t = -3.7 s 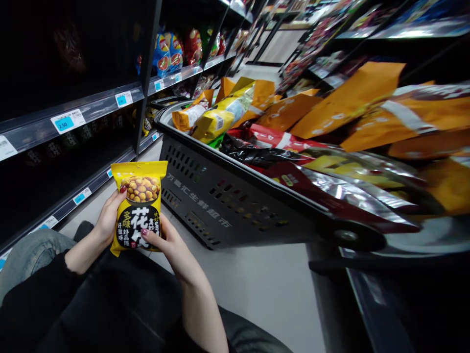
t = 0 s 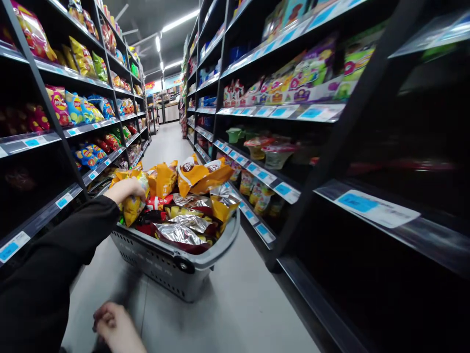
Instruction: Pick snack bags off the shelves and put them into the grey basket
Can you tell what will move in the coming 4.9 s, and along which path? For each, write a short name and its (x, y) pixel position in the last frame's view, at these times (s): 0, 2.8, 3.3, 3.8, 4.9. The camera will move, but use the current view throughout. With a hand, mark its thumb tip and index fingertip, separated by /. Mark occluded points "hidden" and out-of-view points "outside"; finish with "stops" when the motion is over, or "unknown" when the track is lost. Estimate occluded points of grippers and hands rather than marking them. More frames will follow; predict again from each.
yellow peanut snack bag: hidden (84, 219) (80, 235) (74, 264) (102, 313)

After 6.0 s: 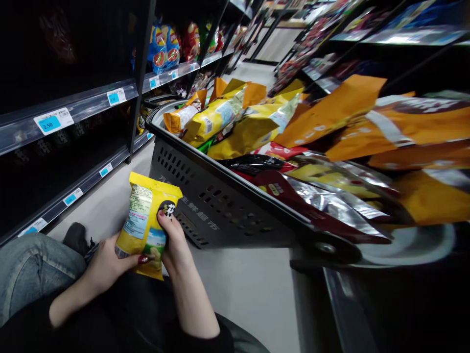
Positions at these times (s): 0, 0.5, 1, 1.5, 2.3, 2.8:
yellow peanut snack bag: (148, 225) (146, 222) (148, 220) (144, 228) (144, 229) (125, 232)
left hand: (145, 256)/(141, 239) (141, 260)/(135, 243) (138, 258)/(133, 239) (143, 268)/(137, 244) (142, 266)/(136, 242) (137, 257)/(110, 215)
right hand: (158, 211)/(152, 205) (152, 213)/(149, 210) (152, 218)/(152, 205) (146, 210)/(146, 206) (146, 209)/(146, 208) (122, 232)/(133, 205)

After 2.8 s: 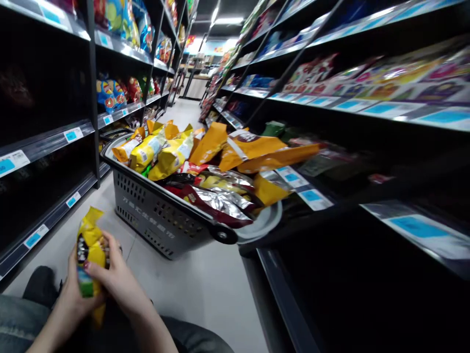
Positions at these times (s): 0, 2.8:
yellow peanut snack bag: (93, 263) (132, 147)
grey shopping basket: (184, 206) (167, 216)
left hand: (106, 287)/(78, 247) (100, 155)/(105, 159)
right hand: (85, 263)/(97, 232) (160, 229)/(156, 231)

